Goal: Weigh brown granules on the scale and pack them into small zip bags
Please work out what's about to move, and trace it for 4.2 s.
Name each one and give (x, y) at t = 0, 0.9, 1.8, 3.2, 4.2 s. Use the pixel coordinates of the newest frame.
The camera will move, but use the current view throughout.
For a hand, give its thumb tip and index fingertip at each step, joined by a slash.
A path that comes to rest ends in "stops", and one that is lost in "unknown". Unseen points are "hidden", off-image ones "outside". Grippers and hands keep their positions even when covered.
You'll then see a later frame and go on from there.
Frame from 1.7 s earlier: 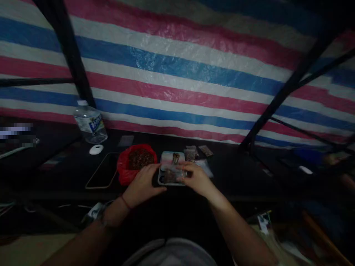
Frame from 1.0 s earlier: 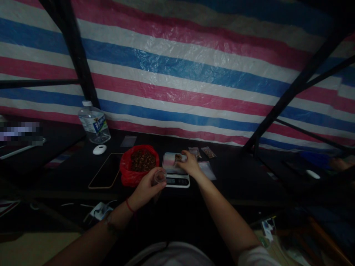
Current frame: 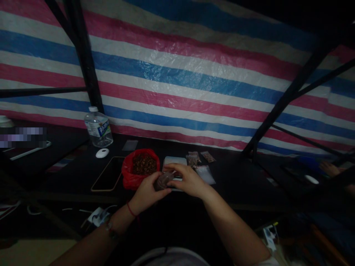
small clear measuring cup: (171, 175) (175, 165) stops
small clear zip bag: (162, 182) (154, 191) (170, 184) (171, 183) (172, 186)
left hand: (170, 189)/(167, 178) (154, 175)/(167, 181) (173, 190)/(172, 185) (165, 179)/(163, 180) (165, 179)/(165, 180)
right hand: (168, 184)/(162, 167) (175, 166)/(175, 154) (175, 179)/(172, 179) (178, 179)/(177, 179) (176, 180)/(176, 181)

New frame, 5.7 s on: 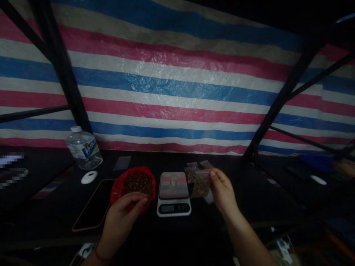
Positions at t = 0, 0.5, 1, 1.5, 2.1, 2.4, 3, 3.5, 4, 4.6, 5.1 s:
small clear measuring cup: (173, 182) (173, 182) (174, 181) (172, 183) (142, 187) (141, 184) (140, 182) (140, 181) (143, 183) (176, 181) (176, 181)
small clear zip bag: (201, 183) (204, 169) stops
left hand: (147, 200)/(147, 200) (130, 188)/(133, 192) (138, 193)/(140, 187) (140, 197)/(144, 187) (138, 195)/(141, 188) (137, 189)/(141, 183) (137, 186)/(143, 179) (133, 181)/(135, 176) (127, 180)/(131, 175) (141, 195)/(142, 194) (144, 200)/(147, 195)
right hand: (211, 173)/(206, 175) (203, 165)/(202, 164) (173, 184)/(172, 174) (169, 189)/(169, 178) (143, 190)/(141, 188) (140, 191)/(139, 188) (138, 192)/(135, 186) (136, 190)/(136, 179) (141, 191)/(137, 178) (177, 184)/(178, 173) (204, 189)/(204, 182)

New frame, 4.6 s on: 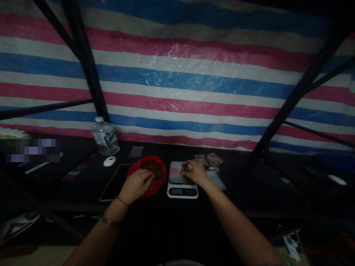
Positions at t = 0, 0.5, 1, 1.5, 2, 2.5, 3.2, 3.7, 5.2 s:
small clear zip bag: hidden (211, 177) (210, 176) (217, 179) (206, 181) (172, 189) (154, 174) (156, 177) (155, 185)
left hand: (154, 176)/(155, 176) (156, 181)/(159, 178) (157, 183)/(159, 182) (157, 179)/(159, 175) (139, 166)/(142, 173) (135, 168)/(140, 171) (155, 173)/(157, 175) (159, 178)/(159, 183) (159, 193)/(161, 176)
right hand: (186, 171)/(186, 161) (211, 177)/(211, 171) (210, 184)/(210, 184) (224, 172)/(221, 173) (211, 177)/(211, 181) (179, 183)/(179, 187) (154, 182)/(149, 173) (161, 176)/(157, 180) (162, 179)/(158, 181)

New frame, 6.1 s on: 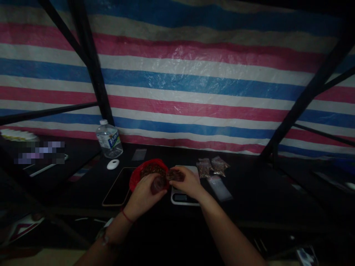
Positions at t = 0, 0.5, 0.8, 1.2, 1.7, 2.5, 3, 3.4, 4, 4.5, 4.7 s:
small clear measuring cup: (175, 176) (160, 178) (163, 172) (162, 175) (158, 180) (163, 167) (159, 169) (158, 169) (158, 170) (157, 174) (164, 171)
small clear zip bag: (158, 185) (155, 183) (141, 176) (146, 176) (148, 178) (151, 171) (151, 169) (149, 165) (136, 166) (143, 175) (141, 177)
left hand: (164, 190)/(163, 177) (164, 186)/(161, 174) (149, 177)/(148, 171) (149, 183)/(148, 179) (153, 181)/(151, 180) (153, 175)/(154, 173) (154, 173)/(154, 171) (154, 170)/(154, 166) (146, 167)/(141, 161) (149, 178)/(147, 172) (148, 179)/(145, 172)
right hand: (171, 183)/(170, 170) (160, 184)/(152, 173) (165, 178)/(159, 165) (168, 176)/(162, 175) (158, 184)/(156, 183) (167, 168)/(164, 169) (161, 172)/(158, 171) (156, 178)/(155, 172) (155, 178)/(154, 168) (155, 180)/(153, 169) (161, 178)/(161, 167)

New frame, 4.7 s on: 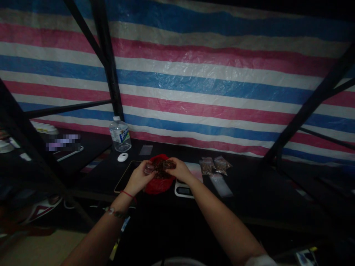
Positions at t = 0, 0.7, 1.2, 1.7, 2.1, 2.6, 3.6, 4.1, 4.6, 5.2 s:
small clear measuring cup: (169, 166) (196, 169) (195, 170) (195, 170) (195, 170) (195, 171) (191, 186) (190, 192) (192, 171) (192, 172)
small clear zip bag: (149, 169) (151, 171) (176, 191) (182, 202) (182, 197) (172, 186) (178, 190) (180, 197) (171, 199) (172, 207)
left hand: (156, 171)/(153, 165) (160, 170)/(156, 167) (181, 197)/(181, 185) (185, 212)/(189, 195) (184, 206)/(184, 190) (179, 189)/(178, 181) (184, 198)/(182, 186) (188, 205)/(187, 191) (174, 188)/(182, 186) (173, 190)/(185, 202)
right hand: (167, 171)/(166, 162) (194, 173)/(196, 166) (186, 189)/(180, 189) (189, 206)/(184, 204) (187, 205)/(179, 194) (197, 172)/(201, 160) (186, 195)/(186, 181) (189, 198)/(181, 185) (192, 177)/(189, 166) (182, 199)/(181, 200)

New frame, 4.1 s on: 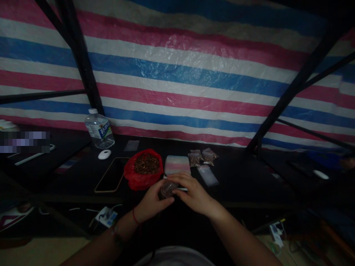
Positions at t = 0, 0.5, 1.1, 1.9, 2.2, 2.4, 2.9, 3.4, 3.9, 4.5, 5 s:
small clear measuring cup: (175, 185) (179, 165) stops
small clear zip bag: (166, 191) (155, 194) (157, 202) (170, 193) (172, 189) (173, 189) (173, 191) (171, 195) (171, 194) (197, 168) (220, 166)
left hand: (174, 199)/(173, 184) (158, 183)/(167, 180) (158, 185)/(170, 196) (167, 185)/(167, 185) (166, 183)/(166, 185) (167, 184)/(165, 186) (168, 185)/(167, 187) (168, 189)/(169, 188) (169, 188)/(170, 189) (161, 178)/(164, 174) (145, 173)/(147, 169)
right hand: (174, 191)/(166, 179) (179, 170)/(176, 159) (167, 193)/(167, 194) (175, 184)/(175, 184) (177, 182)/(177, 184) (178, 181)/(178, 183) (177, 182)/(176, 184) (173, 188)/(171, 190) (173, 188)/(175, 190) (202, 160)/(199, 161) (221, 159)/(223, 158)

